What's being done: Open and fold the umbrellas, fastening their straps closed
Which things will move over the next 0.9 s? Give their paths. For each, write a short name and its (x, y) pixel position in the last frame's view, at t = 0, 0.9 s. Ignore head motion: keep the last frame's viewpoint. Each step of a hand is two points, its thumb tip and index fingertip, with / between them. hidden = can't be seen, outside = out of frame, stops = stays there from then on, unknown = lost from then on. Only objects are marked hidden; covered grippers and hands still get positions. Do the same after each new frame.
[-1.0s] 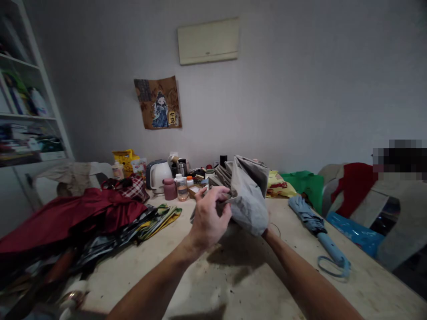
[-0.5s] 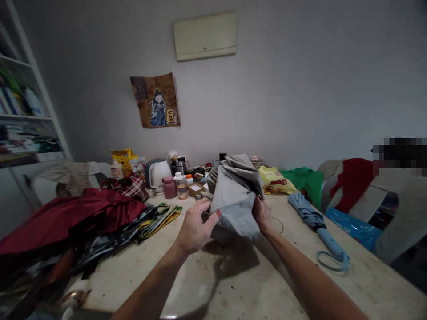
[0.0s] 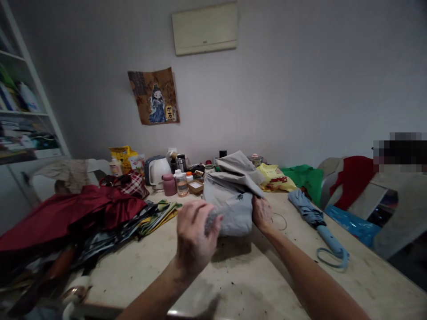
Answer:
left hand: (217, 214)/(215, 208) (229, 213)/(237, 211)

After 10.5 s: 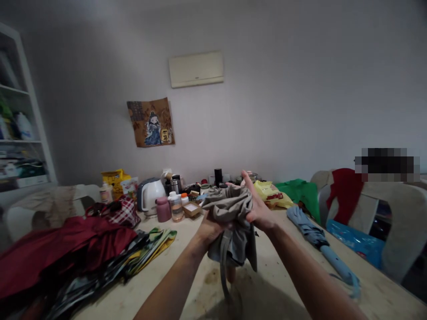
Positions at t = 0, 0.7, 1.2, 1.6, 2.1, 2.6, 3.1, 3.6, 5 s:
grey folding umbrella with wooden handle: (232, 222) (239, 230) (241, 235) (237, 236) (239, 234) (236, 229) (241, 227) (244, 221) (236, 230)
left hand: (238, 224)/(231, 204) (240, 243)/(238, 217) (228, 247)/(238, 223) (224, 208)/(227, 210) (243, 240)/(236, 209) (243, 236)/(240, 223) (243, 245)/(245, 229) (254, 254)/(243, 217) (250, 252)/(235, 211)
right hand: (253, 219)/(242, 173) (226, 212)/(234, 180) (240, 192)/(243, 193) (234, 194)/(238, 195) (237, 193)/(240, 195) (223, 216)/(240, 175) (239, 205)/(254, 172) (246, 192)/(256, 178) (234, 194)/(239, 192)

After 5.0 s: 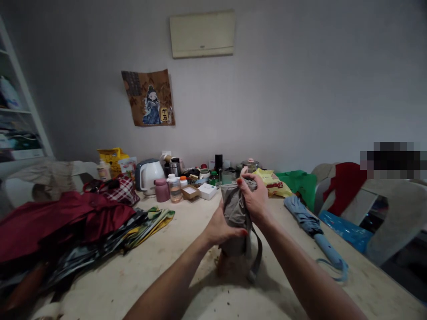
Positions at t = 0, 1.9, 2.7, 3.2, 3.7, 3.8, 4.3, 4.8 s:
grey folding umbrella with wooden handle: (236, 215) (235, 212) (244, 204) (238, 197) (240, 197) (240, 197) (244, 198) (230, 212)
left hand: (250, 237)/(236, 197) (243, 233)/(244, 222) (249, 236)/(245, 224) (238, 224)/(217, 192) (245, 222)/(238, 211) (242, 222)/(236, 206) (218, 199)/(215, 203) (226, 209)/(227, 212)
right hand: (237, 179)/(242, 177) (231, 190)/(236, 181) (247, 180)/(252, 174) (229, 189)/(236, 185) (239, 185)/(242, 183) (238, 184)/(241, 182) (238, 184)/(242, 184) (232, 191)/(224, 199)

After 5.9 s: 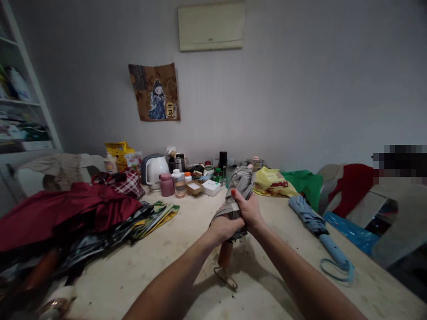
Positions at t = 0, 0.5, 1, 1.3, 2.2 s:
grey folding umbrella with wooden handle: (235, 204) (240, 207) (242, 204) (241, 210) (241, 212)
left hand: (246, 220)/(241, 207) (245, 231)/(246, 217) unknown
right hand: (231, 189)/(235, 185) (235, 190)/(237, 191) (235, 191)/(239, 186) (234, 195)/(235, 194) (235, 198)/(233, 199)

